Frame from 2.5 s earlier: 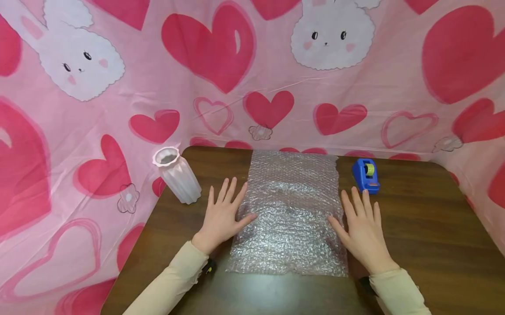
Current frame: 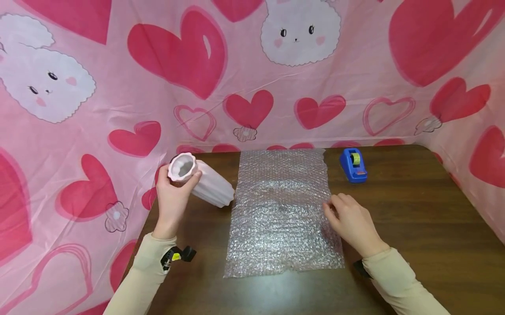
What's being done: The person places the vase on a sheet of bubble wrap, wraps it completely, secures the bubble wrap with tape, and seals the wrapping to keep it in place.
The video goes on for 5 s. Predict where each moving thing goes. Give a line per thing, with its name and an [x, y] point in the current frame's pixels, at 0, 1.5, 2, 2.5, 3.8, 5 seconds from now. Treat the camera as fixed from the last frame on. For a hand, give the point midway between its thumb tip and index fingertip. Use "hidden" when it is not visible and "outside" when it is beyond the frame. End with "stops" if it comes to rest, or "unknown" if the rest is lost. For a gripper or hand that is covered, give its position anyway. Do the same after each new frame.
white and pink ribbed vase: [204, 182] [269, 203] [276, 221] [282, 236] [280, 237] [280, 230]
clear bubble wrap sheet: [283, 211] [283, 211] [283, 211] [283, 211] [282, 209] [282, 199]
left hand: [187, 168] [236, 182] [265, 217] [279, 242] [278, 263] [274, 238]
right hand: [329, 211] [289, 215] [298, 228] [298, 240] [298, 241] [291, 235]

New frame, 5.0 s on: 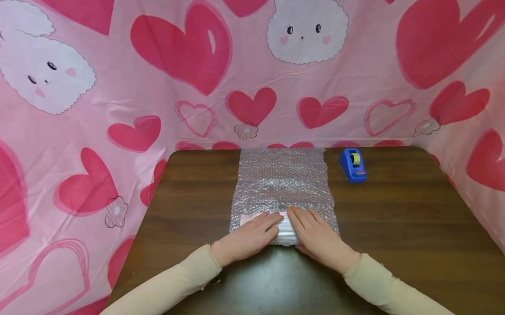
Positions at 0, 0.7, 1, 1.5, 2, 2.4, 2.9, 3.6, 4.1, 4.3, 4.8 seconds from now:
white and pink ribbed vase: [282, 228] [284, 223] [285, 221] [284, 221] [283, 220] [283, 217] [284, 223] [284, 220] [285, 216] stops
left hand: [275, 236] [279, 223] [287, 222] [283, 224] [282, 225] [281, 225] [283, 228] [287, 214] [286, 220] [283, 219] [278, 213]
right hand: [292, 233] [292, 224] [292, 222] [292, 221] [291, 223] [290, 230] [292, 227] [291, 224] [292, 220] stops

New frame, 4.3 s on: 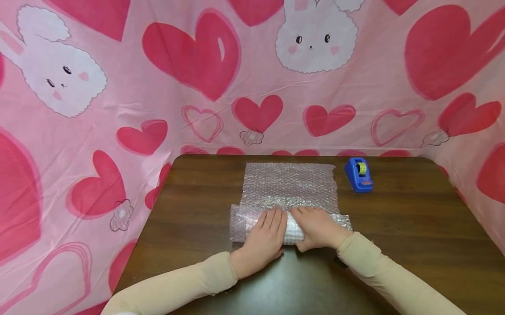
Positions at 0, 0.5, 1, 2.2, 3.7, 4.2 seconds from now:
clear bubble wrap sheet: [290, 205] [291, 204] [290, 204] [291, 211] [291, 219] [291, 217]
left hand: [286, 231] [282, 225] [281, 229] [283, 233] [285, 241] [286, 235]

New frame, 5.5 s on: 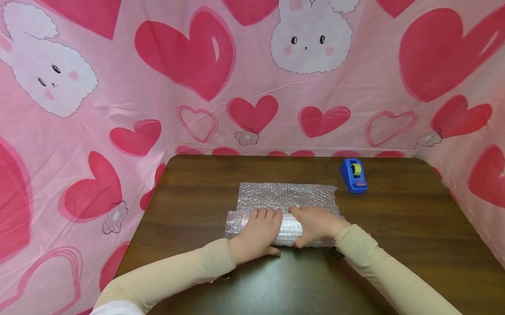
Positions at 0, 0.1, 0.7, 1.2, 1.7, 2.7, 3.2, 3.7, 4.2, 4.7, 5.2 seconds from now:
white and pink ribbed vase: [286, 228] [285, 229] [285, 224] [284, 222] [285, 226] [285, 220] [285, 216] [285, 213] [285, 228] [285, 226] [285, 219]
left hand: [281, 236] [279, 235] [279, 228] [279, 226] [280, 231] [280, 225] [279, 222] [279, 218] [280, 230] [281, 227] [278, 222]
right hand: [293, 234] [292, 233] [291, 224] [292, 227] [294, 228] [294, 220] [293, 221] [296, 225] [293, 231] [292, 229] [292, 220]

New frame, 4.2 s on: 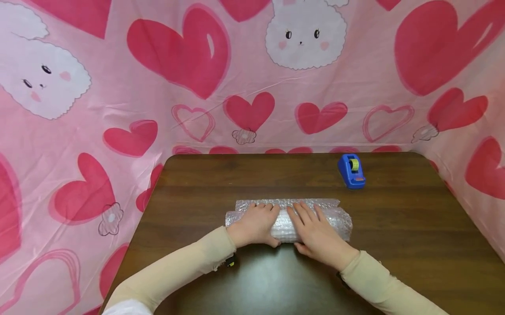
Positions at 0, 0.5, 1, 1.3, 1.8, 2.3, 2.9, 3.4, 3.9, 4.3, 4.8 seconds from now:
white and pink ribbed vase: [284, 226] [284, 224] [284, 217] [284, 214] [284, 213] [283, 221] [283, 219] [284, 214] [283, 211] [284, 222] [285, 218]
clear bubble wrap sheet: [288, 222] [288, 221] [287, 217] [286, 214] [287, 213] [287, 221] [287, 219] [287, 214] [287, 211] [289, 222] [288, 218]
left hand: [279, 227] [280, 225] [277, 220] [275, 220] [273, 219] [273, 227] [274, 218] [277, 218] [276, 216] [276, 227] [280, 221]
right hand: [292, 229] [291, 226] [291, 217] [292, 214] [297, 225] [295, 228] [294, 221] [292, 216] [293, 216] [294, 226] [293, 221]

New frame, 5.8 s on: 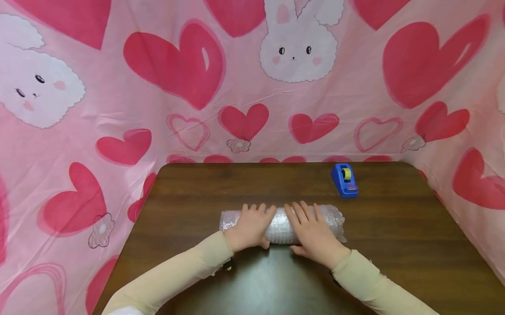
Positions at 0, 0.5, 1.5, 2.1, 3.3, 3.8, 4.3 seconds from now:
white and pink ribbed vase: [279, 226] [279, 228] [280, 222] [280, 220] [281, 225] [272, 213] [267, 212]
clear bubble wrap sheet: [282, 226] [282, 228] [282, 222] [282, 220] [282, 225] [272, 214] [266, 215]
left hand: [272, 230] [272, 231] [272, 224] [271, 224] [272, 229] [267, 218] [261, 214]
right hand: [288, 230] [289, 231] [290, 224] [292, 225] [296, 224] [298, 214] [297, 229]

